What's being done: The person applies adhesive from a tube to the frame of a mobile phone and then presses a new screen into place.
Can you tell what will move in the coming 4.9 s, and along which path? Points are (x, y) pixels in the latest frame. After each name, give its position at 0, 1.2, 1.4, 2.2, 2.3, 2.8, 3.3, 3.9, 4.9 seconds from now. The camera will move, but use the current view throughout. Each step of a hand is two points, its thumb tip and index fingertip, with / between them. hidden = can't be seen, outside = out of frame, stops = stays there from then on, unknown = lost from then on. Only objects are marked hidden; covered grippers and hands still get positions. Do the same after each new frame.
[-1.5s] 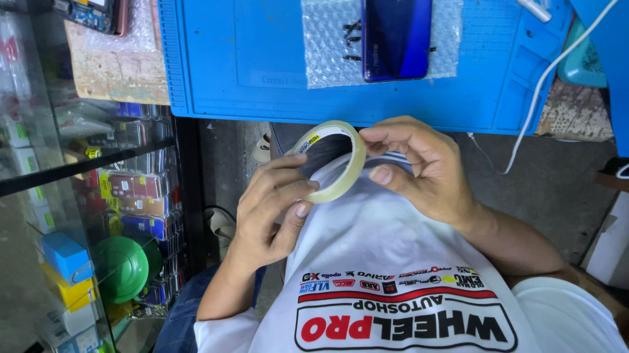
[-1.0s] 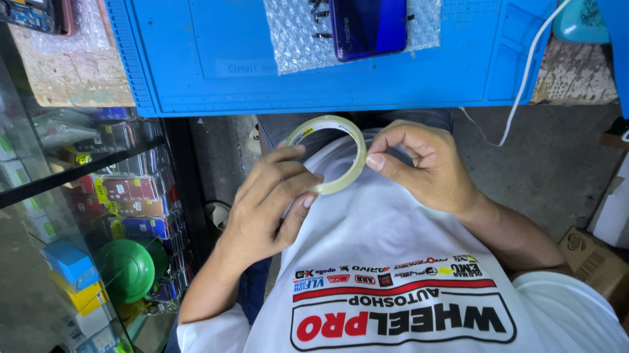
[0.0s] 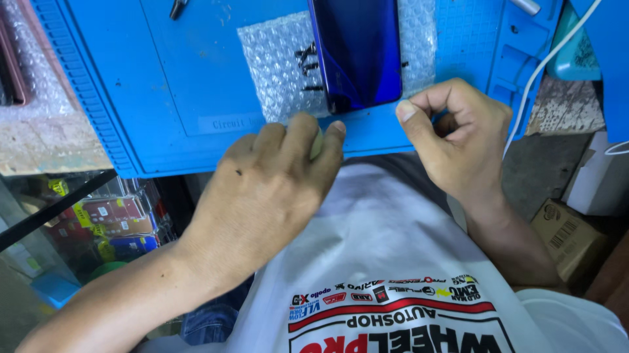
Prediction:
roll of clear tape: (314, 145) hidden hidden hidden hidden hidden (238, 152) hidden hidden
double-edge razor blade: hidden hidden hidden outside outside outside (487, 5) (355, 114) (430, 59)
left hand: (303, 165)/(327, 123) (305, 152)/(316, 124) (302, 151)/(308, 128) (299, 161)/(305, 143) (301, 164)/(307, 144) (313, 156)/(314, 149) (310, 154)/(306, 145) (308, 133)/(331, 67) (295, 140)/(343, 67)
right hand: (405, 104)/(414, 108) (398, 111)/(411, 118) (398, 111)/(412, 122) (347, 166)/(338, 125) (351, 170)/(341, 127) (492, 26)/outside (498, 37)/(508, 22) (356, 122)/(368, 79) (462, 63)/(489, 47)

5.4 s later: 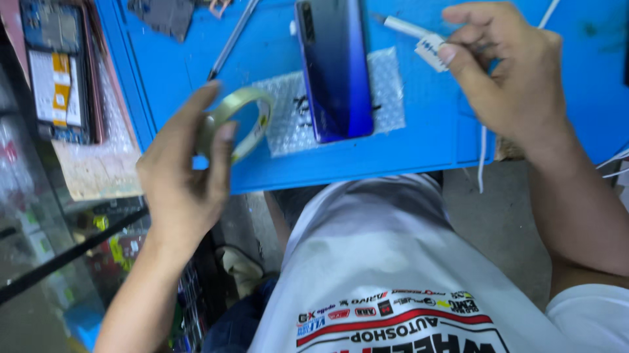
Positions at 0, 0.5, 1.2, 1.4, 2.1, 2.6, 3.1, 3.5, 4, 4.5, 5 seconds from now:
roll of clear tape: (236, 126) (220, 122) stops
blue-purple Realme smartphone: (336, 67) (336, 67) (336, 67) (342, 93) (349, 124) (354, 129) (369, 146) (362, 179) (345, 177) (333, 179) (346, 182)
double-edge razor blade: (434, 52) outside hidden hidden hidden hidden outside stops
left hand: (235, 124)/(212, 89) (202, 112)/(139, 67) (360, 184)/(360, 100) (358, 195)/(357, 135) (355, 187)/(360, 163) (356, 190)/(364, 168) (355, 185)/(362, 165) (326, 171)/(326, 149) (334, 175)/(331, 150) (335, 170)/(329, 149) (335, 175)/(345, 160)
right hand: (458, 54)/(466, 28) outside (368, 170)/(382, 116) (382, 172)/(395, 126) (380, 173)/(377, 163) (382, 182)/(385, 171) (390, 179)/(392, 152) (381, 162)/(372, 131) (372, 166)/(368, 135) (366, 161)/(364, 136) (364, 153)/(363, 140)

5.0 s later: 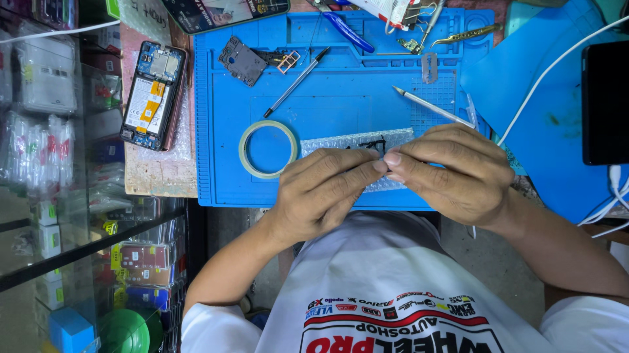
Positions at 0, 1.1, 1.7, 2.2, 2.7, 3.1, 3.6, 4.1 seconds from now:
roll of clear tape: (268, 149) (268, 149) (268, 149) (268, 149) (268, 149) (275, 162) (294, 187) (315, 190)
blue-purple Realme smartphone: (385, 171) (393, 163) (358, 132) (341, 125) stops
left hand: (367, 183)/(378, 169) (380, 171)/(369, 143) (323, 172)/(312, 159) (334, 157)/(347, 139) (273, 185)/(269, 157) (254, 195)/(258, 182) (253, 210)/(271, 206) (270, 200)/(290, 198)
right hand: (387, 174)/(391, 158) (385, 173)/(419, 127) (410, 114)/(419, 85) (373, 180)/(387, 163) (416, 206)/(428, 191) (392, 204)/(407, 176) (341, 195)/(352, 148) (357, 185)/(361, 172)

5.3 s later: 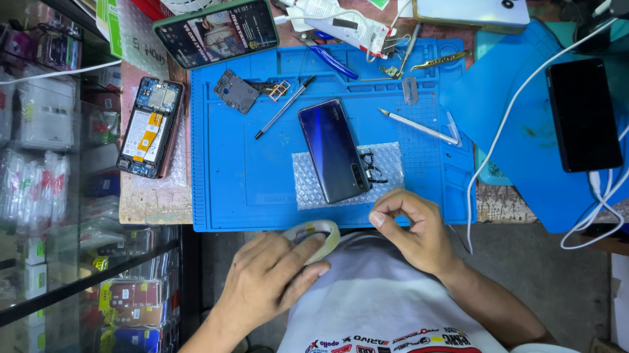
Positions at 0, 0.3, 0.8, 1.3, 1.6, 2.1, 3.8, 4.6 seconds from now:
roll of clear tape: (312, 242) (310, 243) (309, 219) (301, 214) (297, 213) (296, 215) hidden hidden
double-edge razor blade: (410, 90) (410, 90) hidden hidden hidden hidden hidden (356, 202)
left hand: (325, 273)/(321, 244) (304, 270)/(335, 238) (300, 246)/(324, 214) (299, 238)/(322, 209) (297, 238)/(322, 211) (299, 237)/(322, 210) (296, 242)/(317, 212) (305, 232)/(305, 226)
right hand: (376, 219)/(378, 219) (380, 226)/(384, 227) (374, 204)/(382, 205) (373, 203)/(382, 207) stops

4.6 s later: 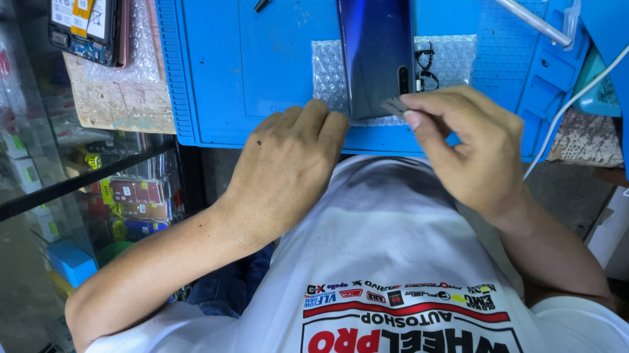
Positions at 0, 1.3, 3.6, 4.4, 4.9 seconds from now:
blue-purple Realme smartphone: (377, 47) (377, 47) (377, 47) (368, 72) (386, 107)
double-edge razor blade: (397, 108) (356, 108) hidden hidden hidden
left hand: (325, 145)/(327, 137) (325, 145)/(330, 136) (299, 44)/outside (358, 155)/(370, 120) (365, 162)/(378, 149)
right hand: (413, 115)/(412, 101) (361, 117)/(369, 67) unknown

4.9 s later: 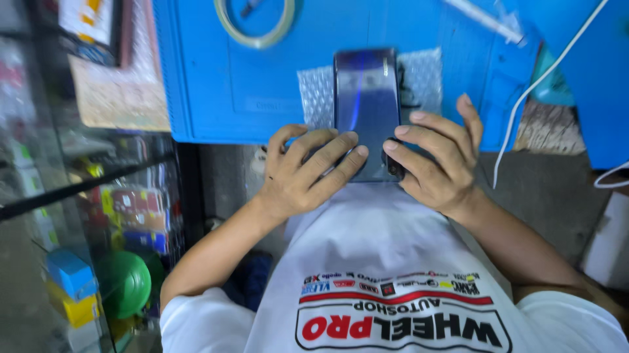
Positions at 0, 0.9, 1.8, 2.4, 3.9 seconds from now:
blue-purple Realme smartphone: (367, 116) (390, 103) (376, 103) (391, 89) (344, 95)
left hand: (351, 162)/(359, 148) (375, 127)/(374, 94) (371, 89)/(366, 62) (359, 105)/(363, 77) (319, 132)/(321, 107)
right hand: (384, 157)/(389, 144) (402, 116)/(407, 80) (393, 83)/(401, 51) (385, 88)/(399, 60) (415, 152)/(426, 112)

